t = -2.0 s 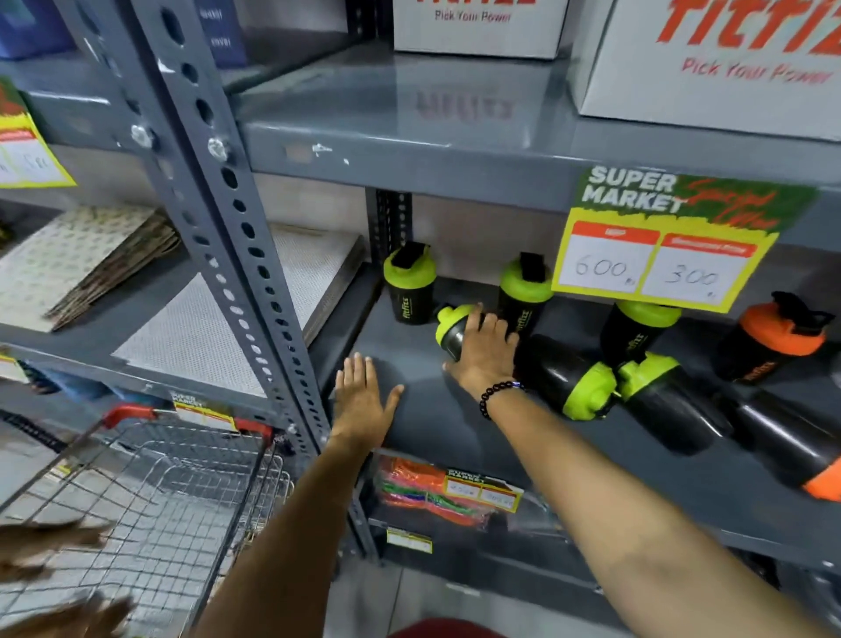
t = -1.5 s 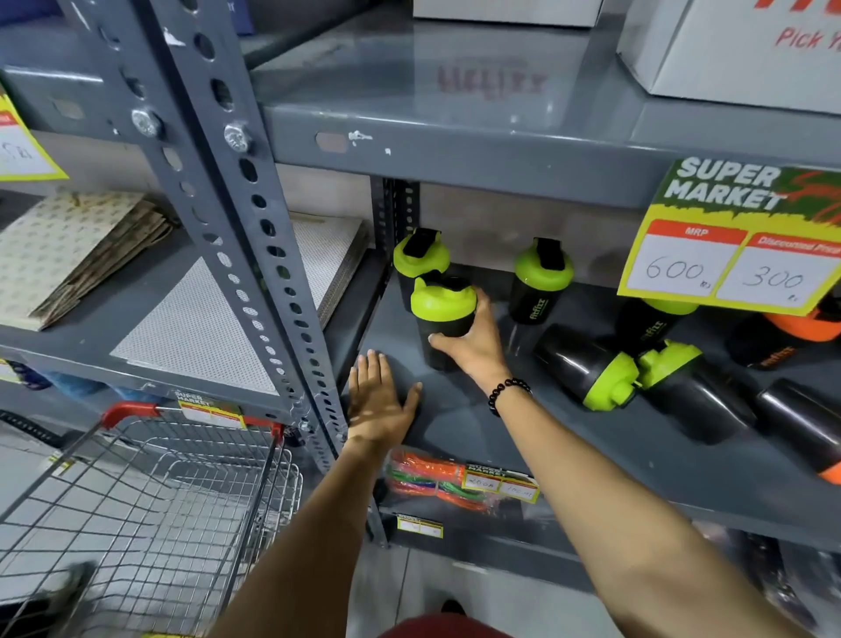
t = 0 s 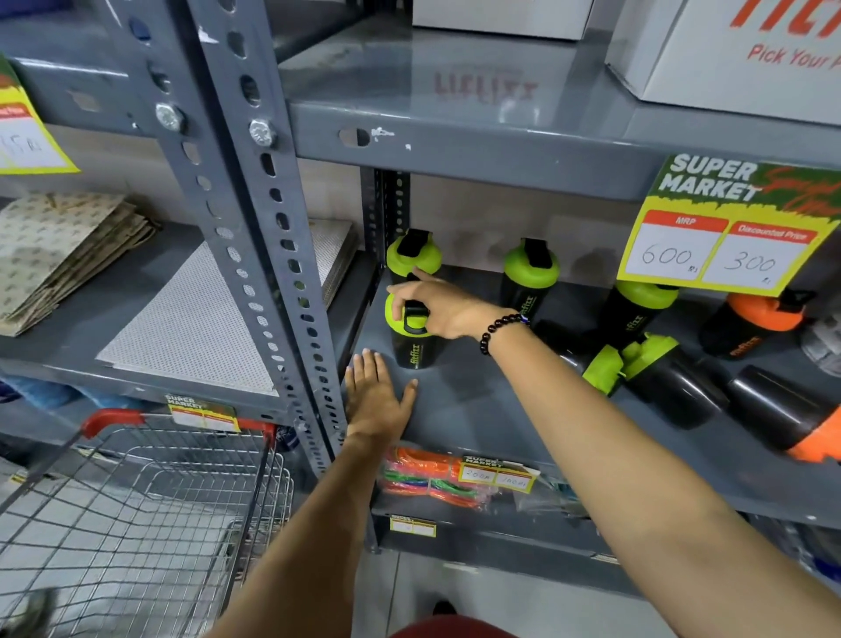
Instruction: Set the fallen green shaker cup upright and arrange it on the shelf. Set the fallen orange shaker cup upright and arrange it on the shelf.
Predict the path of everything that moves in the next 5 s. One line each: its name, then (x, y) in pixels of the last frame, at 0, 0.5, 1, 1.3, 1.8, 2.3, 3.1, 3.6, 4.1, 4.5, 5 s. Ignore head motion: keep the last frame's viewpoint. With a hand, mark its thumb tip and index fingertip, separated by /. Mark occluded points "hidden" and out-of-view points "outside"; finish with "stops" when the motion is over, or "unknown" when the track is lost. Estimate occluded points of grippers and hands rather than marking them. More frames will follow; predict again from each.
black shaker cup with green lid: (586, 360) (586, 360) (568, 356) (553, 340) (549, 355) (554, 346) (543, 341) stops
black shaker cup with green lid: (671, 379) (671, 379) (671, 379) (671, 379) (671, 379) (671, 379) (671, 379) (670, 363) (656, 369) (667, 355) (661, 363)
left hand: (413, 377)/(372, 348) (448, 399)/(414, 371) (503, 388)/(476, 355) (501, 389)/(476, 355) (502, 390)/(478, 356) (501, 390)/(477, 358) (503, 389)/(478, 356) (589, 430)/(567, 392) (634, 412)/(594, 375) stops
right hand: (434, 318)/(399, 318) (521, 342)/(528, 297) (569, 398)/(610, 340) (584, 374)/(578, 311) (560, 362)/(547, 306) (574, 354)/(553, 298) (533, 295)/(575, 318) (670, 371)/(712, 363) (668, 385)/(684, 369) (672, 384)/(684, 371) (704, 396)/(695, 364)

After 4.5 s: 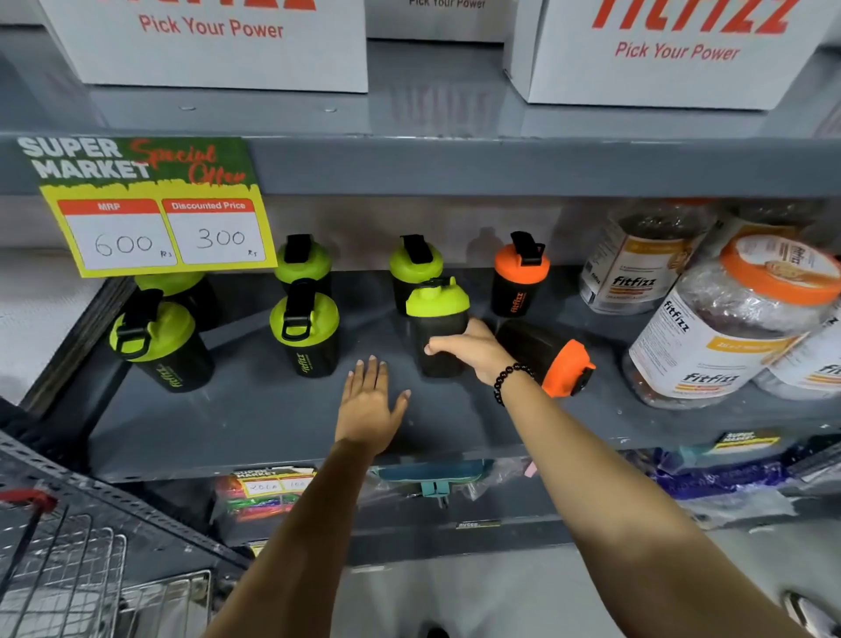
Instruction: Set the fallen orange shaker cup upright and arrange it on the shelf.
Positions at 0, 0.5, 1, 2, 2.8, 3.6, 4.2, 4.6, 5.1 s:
black shaker cup with orange lid: (545, 358) (545, 358) (545, 358) (545, 358) (542, 353) (575, 328) (531, 330) (535, 336) (534, 341)
left hand: (406, 388)/(379, 359) (405, 390)/(379, 360) (404, 392)/(379, 361) (403, 389)/(379, 359) (463, 413)/(446, 380) (491, 407)/(472, 371) stops
right hand: (426, 354)/(436, 339) (459, 358)/(457, 329) (419, 317)/(441, 307) (417, 314)/(429, 274) (551, 343)/(609, 369) (550, 323)/(604, 335) (508, 320)/(574, 290) (539, 308)/(545, 295) (532, 290)/(548, 295)

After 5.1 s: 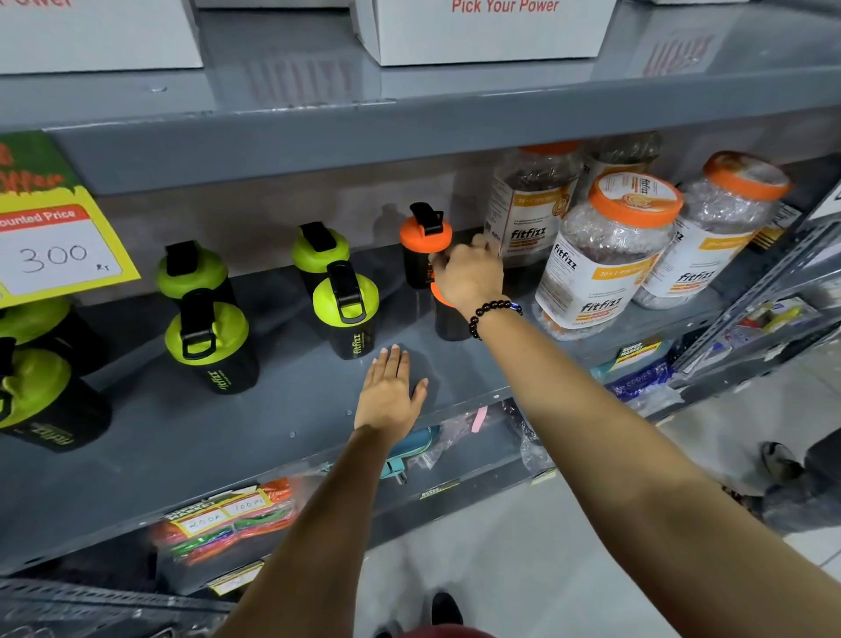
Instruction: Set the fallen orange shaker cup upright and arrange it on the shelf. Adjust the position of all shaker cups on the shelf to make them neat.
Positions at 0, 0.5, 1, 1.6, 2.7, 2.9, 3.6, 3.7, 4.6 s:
left hand: (422, 376)/(400, 346) (422, 375)/(401, 345) (423, 375)/(401, 346) (384, 353)/(323, 344) (379, 346)/(334, 342) (382, 345)/(332, 341) (311, 398)/(244, 385) (279, 413)/(214, 402) (82, 407)/outside
right hand: (438, 257)/(454, 259) (473, 285)/(447, 285) (473, 282)/(441, 279) (443, 334)/(471, 303) (437, 336)/(463, 310) (436, 337)/(464, 306) (412, 366)/(460, 342) (392, 379)/(440, 358) (187, 376)/(238, 329)

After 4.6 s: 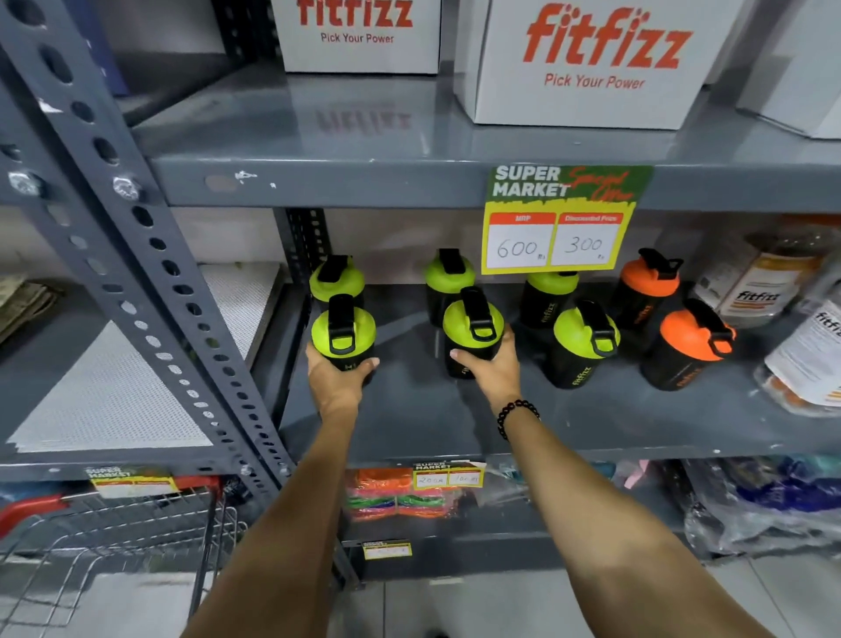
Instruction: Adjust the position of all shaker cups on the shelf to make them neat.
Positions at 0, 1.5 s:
right hand: (450, 355)/(487, 327) (437, 364)/(475, 343)

